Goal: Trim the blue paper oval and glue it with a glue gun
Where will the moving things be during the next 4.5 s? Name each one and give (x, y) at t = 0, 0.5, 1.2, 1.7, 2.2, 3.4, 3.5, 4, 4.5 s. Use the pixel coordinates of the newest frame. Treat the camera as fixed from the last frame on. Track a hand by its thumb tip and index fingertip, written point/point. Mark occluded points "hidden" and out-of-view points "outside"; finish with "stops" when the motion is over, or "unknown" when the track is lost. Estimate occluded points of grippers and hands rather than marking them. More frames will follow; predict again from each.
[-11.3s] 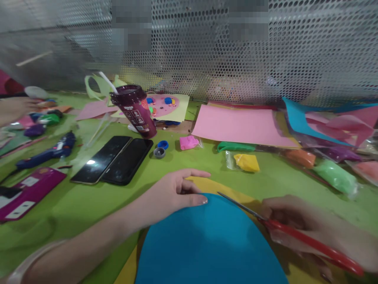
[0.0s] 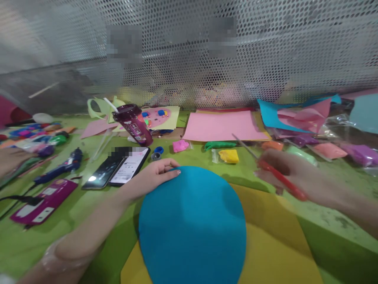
blue paper oval: (193, 227) (184, 221) (185, 225) (184, 226) (185, 226) (185, 227) (184, 227) (186, 225) (224, 248)
red-handled scissors: (269, 167) (261, 197) (261, 198) (262, 200) (261, 199) (260, 200) (260, 200) (261, 188) (280, 177)
left hand: (181, 171)/(181, 172) (175, 163)/(175, 163) (174, 164)/(177, 160) (175, 163)/(177, 160) (175, 163)/(177, 159) (175, 163)/(177, 160) (175, 163)/(177, 160) (174, 162)/(177, 159) (195, 217)/(203, 188)
right hand: (252, 173)/(264, 170) (245, 198)/(258, 201) (244, 202)/(259, 204) (243, 204)/(255, 207) (242, 201)/(257, 205) (245, 199)/(258, 206) (245, 201)/(258, 207) (244, 190)/(255, 193) (278, 181)/(275, 182)

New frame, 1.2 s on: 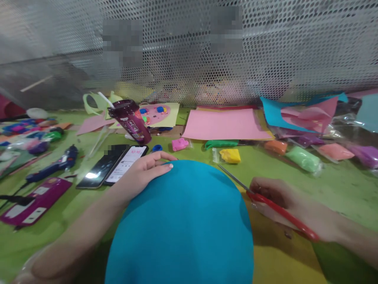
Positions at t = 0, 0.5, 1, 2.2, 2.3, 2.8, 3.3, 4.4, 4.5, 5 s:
blue paper oval: (184, 229) (183, 230) (184, 230) (184, 231) (183, 231) (186, 229) (225, 254) (235, 262) (232, 261) (229, 262)
red-handled scissors: (265, 201) (266, 204) (265, 202) (263, 203) (263, 203) (265, 190) (285, 179) (288, 182) stops
left hand: (173, 164)/(176, 160) (174, 163)/(177, 160) (174, 163)/(177, 159) (175, 163)/(177, 159) (174, 163)/(177, 159) (173, 162)/(176, 158) (195, 221)/(204, 190) (186, 275)/(184, 218) (185, 273)/(182, 219) (178, 261)/(184, 218)
right hand: (248, 206)/(263, 208) (247, 208)/(259, 211) (246, 205)/(261, 209) (249, 203)/(263, 210) (249, 205)/(263, 212) (248, 194)/(258, 196) (284, 184)/(280, 185) outside/(298, 263) outside/(329, 279) outside/(295, 280)

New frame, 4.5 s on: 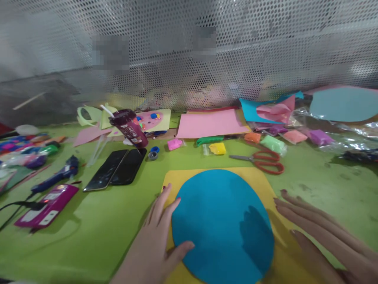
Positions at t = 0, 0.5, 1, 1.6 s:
left hand: (188, 237)/(181, 198) (182, 229)/(183, 197) (201, 258)/(187, 193) unknown
right hand: (296, 241)/(276, 209) (279, 242)/(261, 219) (255, 248)/(244, 191) (248, 232)/(233, 178)

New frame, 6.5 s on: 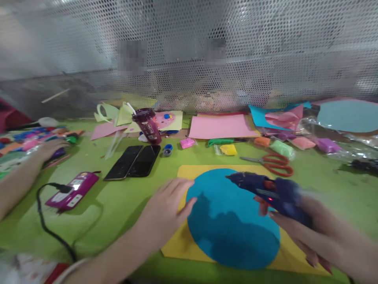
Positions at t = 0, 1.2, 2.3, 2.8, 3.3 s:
left hand: (194, 198)/(195, 184) (175, 241)/(183, 226) (179, 241)/(189, 229) (178, 242)/(189, 230) (179, 244)/(190, 233)

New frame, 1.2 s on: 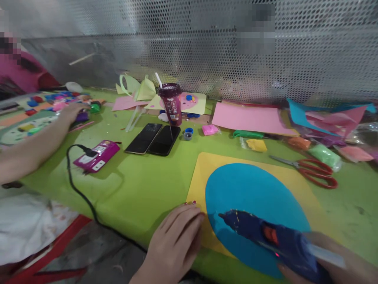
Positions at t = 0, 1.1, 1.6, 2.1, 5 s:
left hand: (196, 229)/(207, 217) (199, 230)/(211, 222) stops

